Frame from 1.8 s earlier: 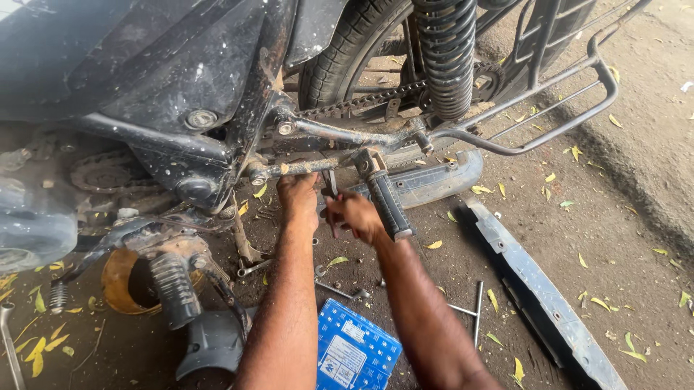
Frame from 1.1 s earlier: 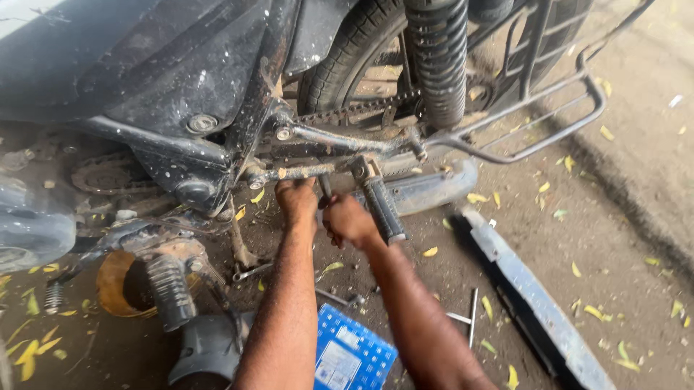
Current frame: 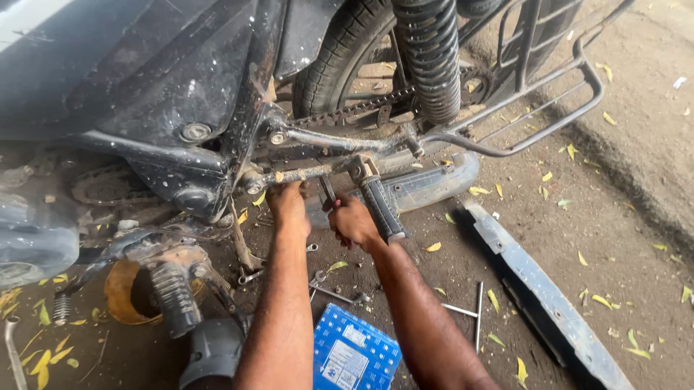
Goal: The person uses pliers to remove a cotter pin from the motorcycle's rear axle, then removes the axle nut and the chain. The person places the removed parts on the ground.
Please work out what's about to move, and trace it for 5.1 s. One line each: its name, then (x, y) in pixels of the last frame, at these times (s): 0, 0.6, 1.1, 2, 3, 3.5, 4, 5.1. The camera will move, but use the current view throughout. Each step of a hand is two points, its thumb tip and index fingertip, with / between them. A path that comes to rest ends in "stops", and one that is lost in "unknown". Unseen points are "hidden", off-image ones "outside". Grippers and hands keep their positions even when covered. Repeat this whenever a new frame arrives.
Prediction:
red-handled pliers: (331, 197) (320, 222) (321, 201) stops
left hand: (299, 179)/(299, 178) (299, 180)/(299, 178) (301, 179)/(298, 174) (305, 165)/(287, 161) (306, 169)/(296, 166) (306, 167)/(291, 161) (302, 176)/(298, 168) (304, 168)/(296, 165)
right hand: (335, 220)/(326, 209) (325, 248)/(315, 235) (316, 210)/(315, 198) (305, 211)/(299, 193) (296, 210)/(294, 198) (301, 209)/(292, 205) (318, 191)/(314, 202) (306, 203)/(298, 197)

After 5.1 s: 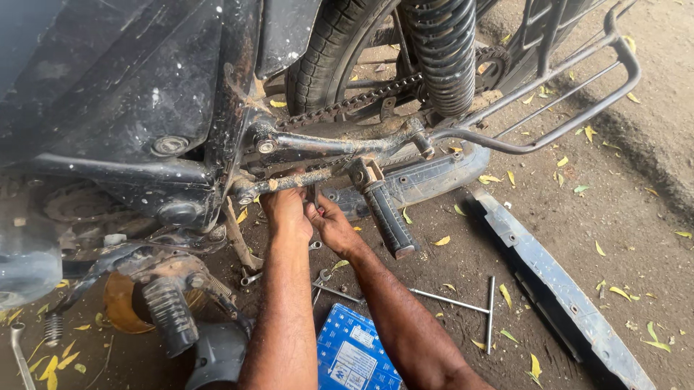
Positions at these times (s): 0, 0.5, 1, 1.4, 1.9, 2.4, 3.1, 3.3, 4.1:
red-handled pliers: (317, 202) (320, 202) (319, 202) (317, 202) (331, 220) (328, 205) stops
left hand: (299, 169)/(291, 165) (302, 172)/(295, 166) (297, 170)/(293, 164) (298, 171)/(295, 166) (296, 178)/(296, 171) (298, 172)/(295, 168) (298, 179)/(304, 179) (292, 173)/(304, 175) (304, 163)/(303, 162)
right hand: (305, 204)/(296, 197) (304, 200)/(300, 201) (306, 203)/(297, 205) (303, 204)/(295, 212) (328, 241)/(326, 232) (327, 220)/(324, 201) (329, 209)/(326, 214) (327, 222)/(317, 217) (332, 223)/(327, 214)

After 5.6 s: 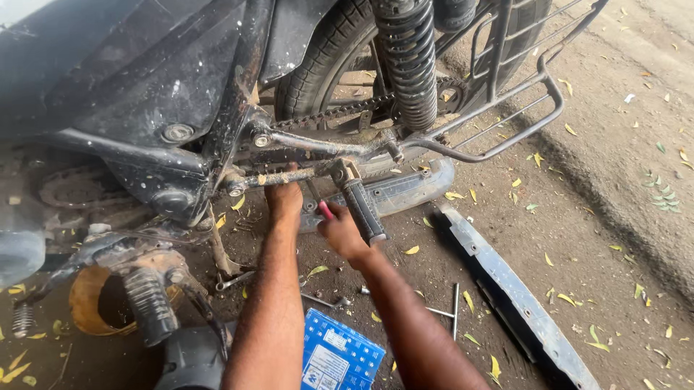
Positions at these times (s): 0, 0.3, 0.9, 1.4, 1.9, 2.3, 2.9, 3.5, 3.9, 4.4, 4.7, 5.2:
red-handled pliers: (321, 205) (324, 205) (319, 211) (317, 197) (320, 203) (323, 201) (333, 219) (323, 188) (332, 186) (343, 207) (324, 193) (337, 191)
motorcycle drive chain: (295, 167) (297, 166) (296, 158) (291, 164) (293, 167) (294, 165) (300, 201) (261, 224) (265, 226) (292, 244) (293, 244) (296, 239)
left hand: (292, 166)/(293, 165) (294, 166)/(292, 166) (293, 161)/(288, 164) (291, 164)/(294, 175) (291, 166)/(295, 169) (293, 165)/(297, 168) (284, 186)/(290, 196) (265, 221)/(261, 237) (277, 224)/(272, 239) (331, 260)/(326, 273) (366, 279)/(360, 289) (369, 279)/(364, 290)
right hand: (319, 225)/(313, 207) (322, 225)/(315, 217) (314, 214)/(311, 222) (319, 212)/(314, 214) (323, 225)/(322, 200) (322, 222)/(316, 202) (334, 241)/(326, 231) (316, 204)/(317, 186) (332, 180)/(324, 183) (342, 216)/(341, 208) (316, 205)/(324, 185) (339, 198)/(328, 204)

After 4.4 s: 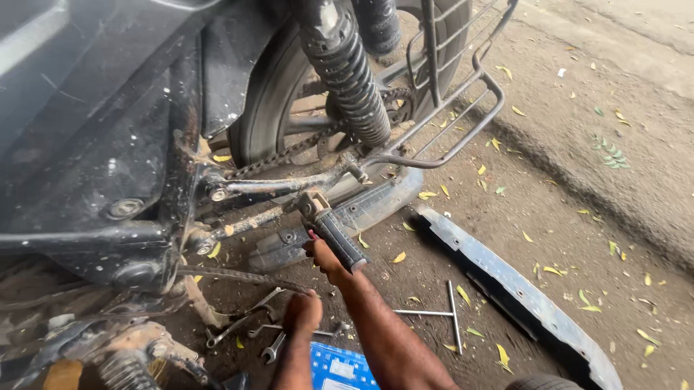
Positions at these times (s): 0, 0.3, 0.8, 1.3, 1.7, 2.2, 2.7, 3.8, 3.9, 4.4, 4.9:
red-handled pliers: (310, 233) (286, 224) (299, 220) (290, 258) (339, 226) (301, 232) (312, 228) (299, 231) (295, 236) (306, 213) (288, 253)
motorcycle drive chain: (266, 281) (267, 281) (269, 275) (243, 260) (278, 305) (261, 309) (239, 317) (252, 260) (251, 259) (257, 252) (254, 261)
left hand: (309, 289)/(307, 303) (347, 301)/(343, 312) (350, 300)/(348, 312) (336, 317)/(338, 331) (366, 303)/(370, 318) (225, 280)/(182, 307) (197, 279)/(189, 290) (271, 259)/(267, 265) (270, 258)/(266, 265) (279, 256)/(277, 266) (271, 260)/(269, 264)
right hand: (311, 242)/(309, 234) (280, 239)/(285, 216) (302, 227)/(293, 235) (284, 274)/(290, 264) (329, 231)/(322, 233) (303, 235)/(304, 239) (330, 222)/(324, 224) (303, 241)/(298, 227) (300, 250)/(293, 236) (317, 211)/(316, 205) (294, 250)/(286, 248)

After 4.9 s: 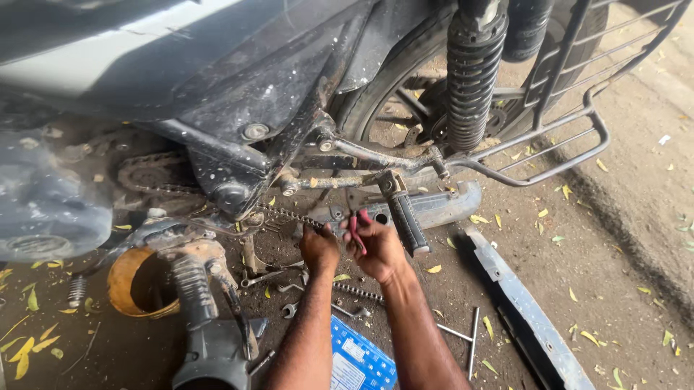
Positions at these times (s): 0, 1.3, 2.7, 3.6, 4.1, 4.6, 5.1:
red-handled pliers: (356, 220) (396, 116) (462, 153) (442, 341) stops
motorcycle drive chain: (309, 221) (314, 226) (313, 222) (320, 241) (320, 235) (314, 229) (364, 242)
left hand: (325, 225)/(321, 228) (323, 234)/(319, 239) (313, 215)/(316, 220) (390, 170)/(391, 176) (335, 203)/(332, 201) (321, 195)/(336, 221) (450, 307)/(430, 299)
right hand: (360, 220)/(352, 217) (398, 126)/(381, 108) (454, 180)/(455, 162) (382, 130)/(372, 115) (382, 111)/(370, 101) (358, 92)/(378, 90) (376, 140)/(369, 136)

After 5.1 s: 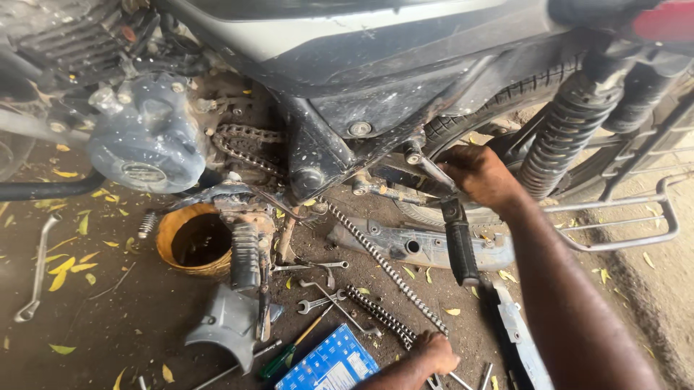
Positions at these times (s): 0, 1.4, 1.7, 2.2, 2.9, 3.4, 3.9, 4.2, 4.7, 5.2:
motorcycle drive chain: (385, 265) (391, 296) (404, 309) (409, 297) stops
left hand: (457, 354)/(438, 340) (436, 309)/(428, 310) (391, 280)/(371, 272) (549, 318)/(541, 324) (497, 269)/(477, 260) (503, 264)/(473, 260) (467, 293)/(490, 262) (371, 239)/(376, 227) (309, 310)/(313, 278) outside
right hand: (443, 171)/(436, 166) (453, 162)/(451, 159) (450, 187)/(466, 158) (460, 369)/(474, 348) outside outside outside (442, 354)/(437, 340) (366, 311)/(366, 281) (386, 341)/(374, 318)

